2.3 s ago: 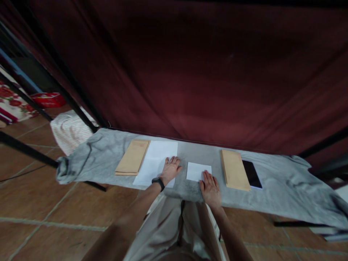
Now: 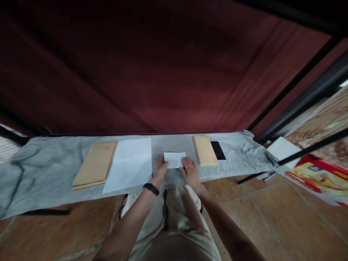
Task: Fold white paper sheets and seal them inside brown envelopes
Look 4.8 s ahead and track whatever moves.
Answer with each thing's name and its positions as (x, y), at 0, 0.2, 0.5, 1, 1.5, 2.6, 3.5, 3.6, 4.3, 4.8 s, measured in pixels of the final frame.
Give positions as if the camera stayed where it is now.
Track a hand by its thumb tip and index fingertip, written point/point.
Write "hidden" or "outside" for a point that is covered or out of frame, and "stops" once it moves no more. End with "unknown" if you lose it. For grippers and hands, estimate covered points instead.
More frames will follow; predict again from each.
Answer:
folded white paper: (175, 160) (176, 158) (180, 154) (175, 160) (174, 161) (171, 160) (173, 161) (173, 160) (174, 158) (176, 160)
right hand: (182, 169)/(182, 159) (183, 165)/(180, 158) (183, 158)/(178, 158) (184, 161)/(186, 162) (187, 162)/(186, 159) (176, 161)/(180, 154) (174, 168)/(173, 160) (174, 168)/(174, 160) (176, 162)/(178, 155) (183, 164)/(184, 156)

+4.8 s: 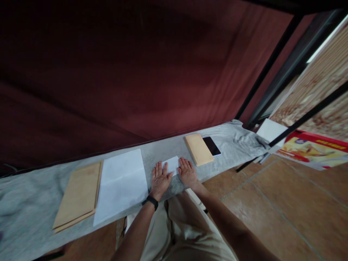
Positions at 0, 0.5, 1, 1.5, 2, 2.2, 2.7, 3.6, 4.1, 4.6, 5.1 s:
folded white paper: (171, 167) (169, 168) (168, 167) (168, 167) (168, 167) (167, 167) (167, 169) (167, 170) (169, 169) (168, 167) (160, 172)
left hand: (171, 174)/(166, 164) (164, 180)/(161, 170) (169, 184)/(166, 174) (168, 182)/(165, 173) (167, 177)/(161, 168) (166, 178)/(161, 168) (165, 179)/(160, 169) (150, 186)/(144, 178) (156, 179)/(155, 171) (149, 180)/(150, 171) (140, 184)/(138, 175)
right hand: (179, 169)/(179, 160) (179, 168)/(179, 160) (170, 175)/(168, 167) (171, 175)/(171, 166) (175, 171)/(175, 163) (170, 170)/(168, 163) (175, 167)/(175, 159) (176, 168)/(176, 160) (178, 167)/(180, 162) (177, 166)/(177, 167) (169, 170)/(170, 172)

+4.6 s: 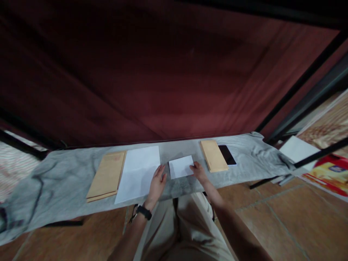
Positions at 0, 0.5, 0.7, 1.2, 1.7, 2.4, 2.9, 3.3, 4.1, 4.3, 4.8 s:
folded white paper: (182, 167) (174, 170) (173, 170) (179, 167) stops
left hand: (165, 175)/(165, 167) (156, 177)/(155, 168) (154, 176)/(153, 169) (162, 172)/(161, 165) (168, 168)/(165, 159) (180, 175)/(178, 165) (178, 177)/(175, 167) (182, 187)/(178, 176) (185, 187)/(179, 175) (182, 186)/(179, 175) (176, 175)/(173, 166)
right hand: (190, 167)/(190, 168) (183, 170)/(184, 171) (183, 170)/(184, 172) (187, 168)/(187, 170) (188, 168)/(188, 167) (186, 169)/(186, 162) (184, 173)/(185, 164) (185, 172)/(186, 164) (187, 173)/(189, 164) (183, 178)/(181, 170) (184, 178)/(182, 171)

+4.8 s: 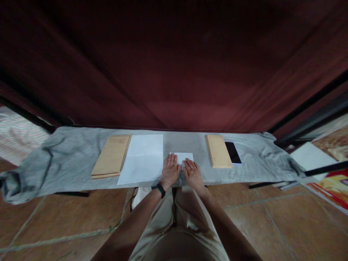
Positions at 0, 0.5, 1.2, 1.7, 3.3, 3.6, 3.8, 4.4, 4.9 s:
folded white paper: (182, 160) (182, 161) (181, 162) (183, 160) (184, 160) (185, 160) (188, 161) (192, 164) (193, 164)
left hand: (178, 165)/(176, 156) (179, 167)/(176, 156) (170, 161)/(171, 160) (167, 165)/(171, 164) (188, 177)/(186, 164) (188, 180)/(186, 166) (188, 182)/(188, 168) (179, 168)/(175, 158) (185, 168)/(181, 169)
right hand: (185, 169)/(184, 161) (190, 160)/(190, 156) (192, 162)/(190, 161) (195, 163)/(192, 161) unknown

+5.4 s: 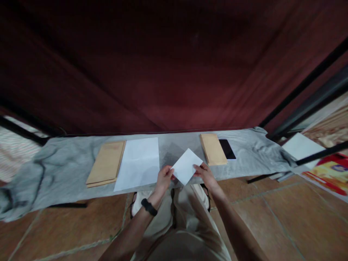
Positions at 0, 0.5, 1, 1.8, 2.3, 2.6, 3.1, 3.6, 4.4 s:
brown envelope: (107, 162) (107, 162) (107, 162) (105, 161) (115, 165) (123, 167) (144, 171) (157, 173) (164, 196)
left hand: (175, 168)/(175, 172) (112, 168)/(94, 166) (109, 171)/(95, 171) (108, 164)/(95, 165) unknown
right hand: (194, 166)/(193, 164) (192, 164)/(194, 163) (195, 165)/(197, 156) (193, 169)/(192, 162) (192, 169)/(192, 161) (178, 169)/(178, 162) (166, 177)/(164, 174) (175, 174)/(174, 175) (179, 191)/(177, 193)

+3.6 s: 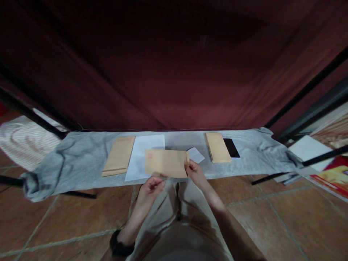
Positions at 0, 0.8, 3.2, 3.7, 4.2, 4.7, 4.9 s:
brown envelope: (166, 163) (173, 184) (182, 198) (161, 173) (153, 169) (154, 162) (154, 162)
left hand: (166, 182)/(162, 177) (173, 198)/(170, 176) (170, 206)/(186, 190) (157, 182)/(162, 165) (158, 178)/(150, 155) (153, 173)/(155, 153) (153, 172)/(157, 153)
right hand: (183, 165)/(180, 167) (186, 181)/(184, 183) unknown

